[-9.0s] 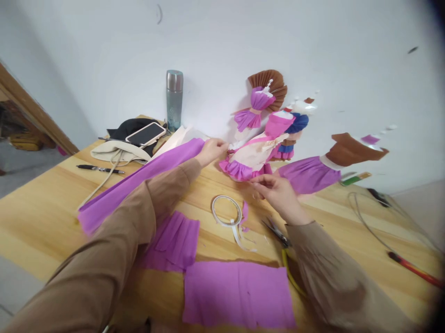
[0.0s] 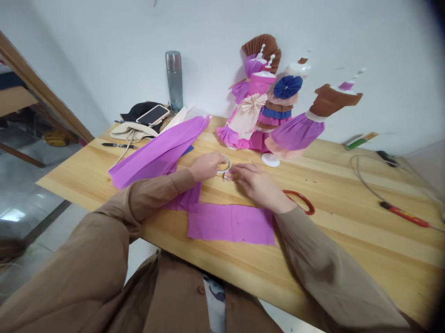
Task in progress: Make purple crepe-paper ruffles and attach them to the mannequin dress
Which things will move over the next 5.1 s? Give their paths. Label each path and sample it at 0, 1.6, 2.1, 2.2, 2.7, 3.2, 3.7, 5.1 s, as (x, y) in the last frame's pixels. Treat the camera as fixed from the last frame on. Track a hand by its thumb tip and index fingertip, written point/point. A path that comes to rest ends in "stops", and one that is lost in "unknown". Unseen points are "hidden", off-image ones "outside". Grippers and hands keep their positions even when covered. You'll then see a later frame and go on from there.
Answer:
roll of white double-sided tape: (222, 165) (220, 160) (222, 161) (225, 161) (229, 161) (233, 161) stops
long white tape backing strip: (229, 178) (315, 199) stops
small purple paper scrap: (232, 172) (323, 201) stops
left hand: (218, 165)/(223, 167) (218, 169)/(216, 172) (218, 169)/(218, 173) (217, 167)/(220, 172) (230, 178)/(239, 181) (228, 167)/(223, 173) (239, 148)/(221, 172) unknown
right hand: (239, 179)/(230, 175) (308, 174)/(310, 181) (259, 172)/(252, 170) (273, 171)/(264, 170) (249, 178)/(236, 170) (247, 176)/(240, 167) (247, 195)/(247, 203) (240, 198)/(235, 196)

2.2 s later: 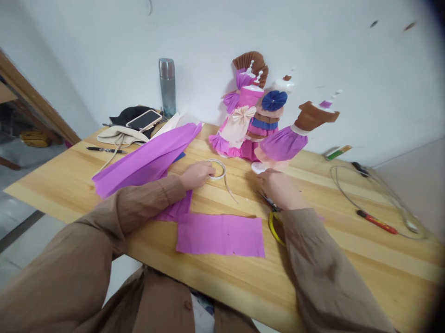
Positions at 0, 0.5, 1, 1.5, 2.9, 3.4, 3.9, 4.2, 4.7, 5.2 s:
flat purple crepe-paper rectangle: (220, 235) (220, 235) (220, 235) (220, 235) (220, 235) (220, 235) (220, 235) (220, 235) (220, 235) (221, 225)
long purple crepe-paper sheet: (147, 160) (147, 160) (147, 160) (147, 160) hidden (164, 173) (156, 164) (155, 157) stops
left hand: (209, 175)/(211, 181) (221, 187)/(230, 191) (219, 175)/(214, 181) (229, 161)/(211, 183) unknown
right hand: (262, 181)/(254, 179) (239, 187)/(227, 179) (237, 185)/(231, 175) (237, 205)/(237, 213) (230, 207)/(225, 205) (230, 208)/(225, 205) (230, 208)/(224, 204) (230, 208)/(224, 204) (236, 207)/(230, 203) (232, 216)/(236, 221)

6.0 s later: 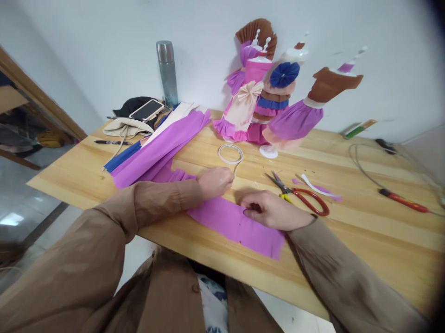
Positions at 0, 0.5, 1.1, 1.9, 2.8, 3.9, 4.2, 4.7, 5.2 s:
roll of white double-sided tape: (230, 154) (230, 154) (230, 156) (233, 159) (236, 162) (234, 154) (239, 152) (240, 123) (229, 159)
short curled white tape piece: hidden hidden hidden hidden hidden hidden (261, 150) (258, 150) (203, 151)
left hand: (228, 183)/(226, 187) (228, 180)/(228, 185) (212, 158)/(219, 160) (223, 161)/(220, 165) (221, 162)/(218, 156) (226, 160)/(226, 165) (224, 153)/(224, 159) (218, 125)/(216, 137) (214, 162)/(213, 163)
right hand: (245, 211)/(247, 217) (255, 180)/(245, 180) (237, 164)/(231, 165) (243, 163)/(244, 167) (245, 165)/(244, 167) (245, 154)/(244, 160) (273, 151)/(275, 155) (274, 158)/(275, 164) (265, 178)/(264, 180)

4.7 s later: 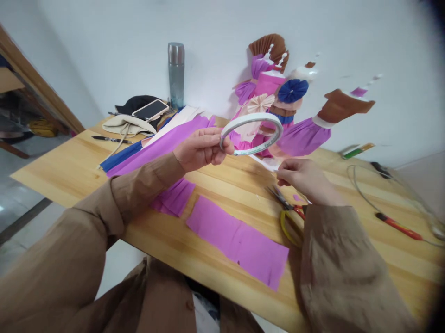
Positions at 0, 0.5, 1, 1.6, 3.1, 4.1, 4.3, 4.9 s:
roll of white double-sided tape: (251, 134) (235, 171) (215, 180) (214, 179) (219, 175) stops
flat purple crepe-paper rectangle: (238, 240) (238, 240) (231, 242) (232, 250) (234, 216) (228, 210) stops
short curled white tape piece: (265, 164) (207, 158) stops
left hand: (229, 134)/(225, 146) (221, 173)/(220, 173) (203, 185)/(204, 187) (208, 186)/(206, 188) (216, 181)/(218, 185) (216, 180)/(218, 184) (216, 180)/(220, 184) (217, 183)/(223, 184)
right hand: (279, 173)/(279, 178) (269, 193)/(268, 195) (212, 209)/(211, 209) (217, 214)/(221, 213) (224, 183)/(229, 192) (221, 182)/(226, 190) (221, 183)/(225, 191) (218, 185)/(222, 193)

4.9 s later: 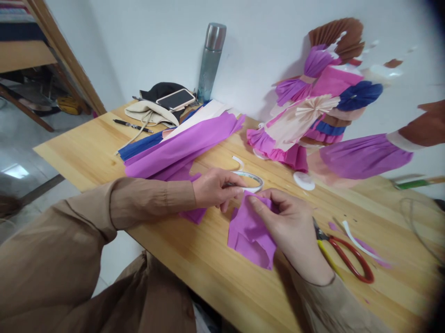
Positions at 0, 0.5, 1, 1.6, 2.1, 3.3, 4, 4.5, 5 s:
roll of white double-sided tape: (247, 181) (243, 182) (237, 178) (240, 179) (240, 180) (242, 188) (242, 184) (234, 155) (228, 144)
flat purple crepe-paper rectangle: (252, 230) (250, 231) (251, 227) (247, 229) (247, 228) (251, 226) (254, 222) (244, 195) (256, 194)
left hand: (245, 193)/(252, 195) (248, 198)/(243, 200) (242, 190)/(237, 196) (246, 193)/(241, 199) (247, 193)/(242, 198) (243, 195)/(240, 199) (246, 191)/(241, 192) (231, 162)/(231, 164) (225, 153)/(225, 154)
right hand: (248, 196)/(249, 206) (244, 198)/(245, 207) (248, 196)/(248, 203) (246, 199)/(244, 201) (245, 200)/(242, 200) (250, 194)/(253, 195) (252, 198)/(258, 197) unknown

